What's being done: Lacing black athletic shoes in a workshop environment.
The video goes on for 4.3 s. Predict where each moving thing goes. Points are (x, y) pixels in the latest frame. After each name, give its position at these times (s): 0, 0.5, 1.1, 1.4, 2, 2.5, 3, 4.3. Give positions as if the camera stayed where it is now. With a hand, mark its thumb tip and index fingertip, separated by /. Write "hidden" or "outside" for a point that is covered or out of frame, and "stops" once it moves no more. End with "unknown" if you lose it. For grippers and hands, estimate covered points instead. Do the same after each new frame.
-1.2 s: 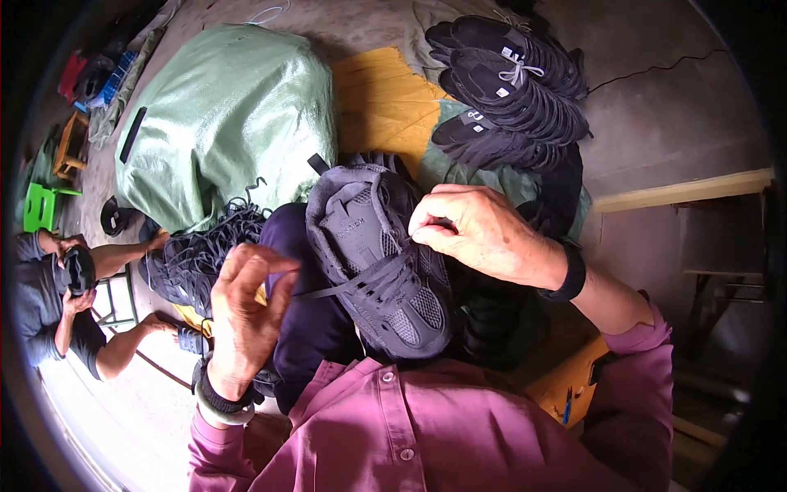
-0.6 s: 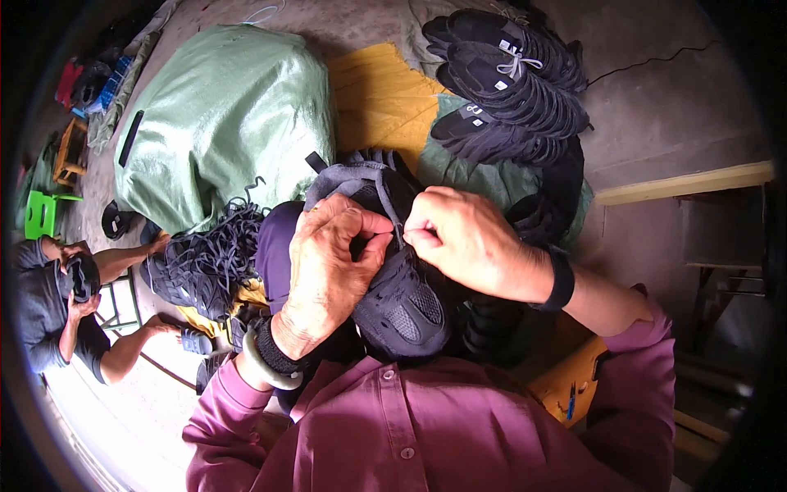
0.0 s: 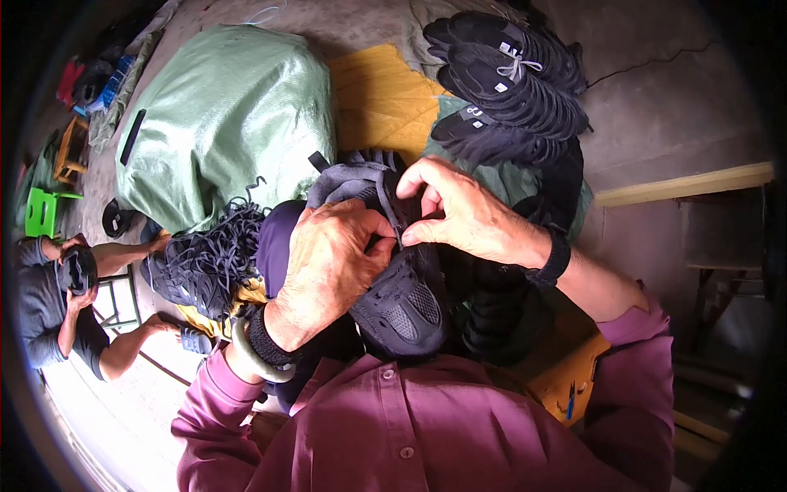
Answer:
black athletic shoe: (384, 261) (379, 261) (369, 261) (368, 262) (366, 262) (369, 263) (366, 262) (376, 261)
black flat shoelace: (396, 252) (373, 271) (363, 262) (368, 266) (370, 267) (372, 269) (351, 270) (368, 269)
left hand: (383, 244)/(381, 236) (334, 247)/(334, 234) (346, 259)/(338, 245) (351, 266)/(341, 248) (352, 266)/(345, 249) (358, 263)/(347, 252) (221, 283)/(219, 281) (324, 276)/(314, 267)
right hand: (408, 237)/(407, 207) (394, 238)/(379, 206) (390, 245)/(387, 238) (408, 246)/(405, 241) (391, 250)/(387, 244) (384, 246)/(379, 231) (386, 221)/(381, 216) (435, 247)/(426, 235)

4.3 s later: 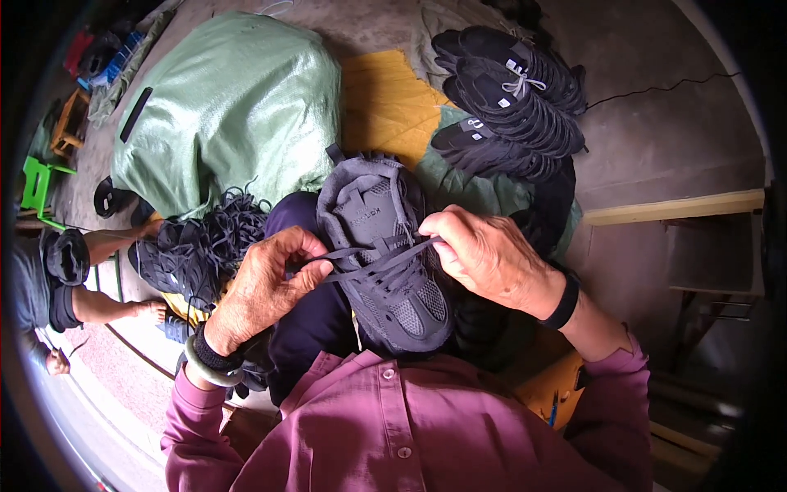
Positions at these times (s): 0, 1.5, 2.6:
left hand: (329, 268)/(318, 259) (333, 267)/(334, 270) (206, 284)/(210, 278)
right hand: (442, 246)/(436, 233) (476, 181)/(453, 185) (413, 241)/(410, 233)

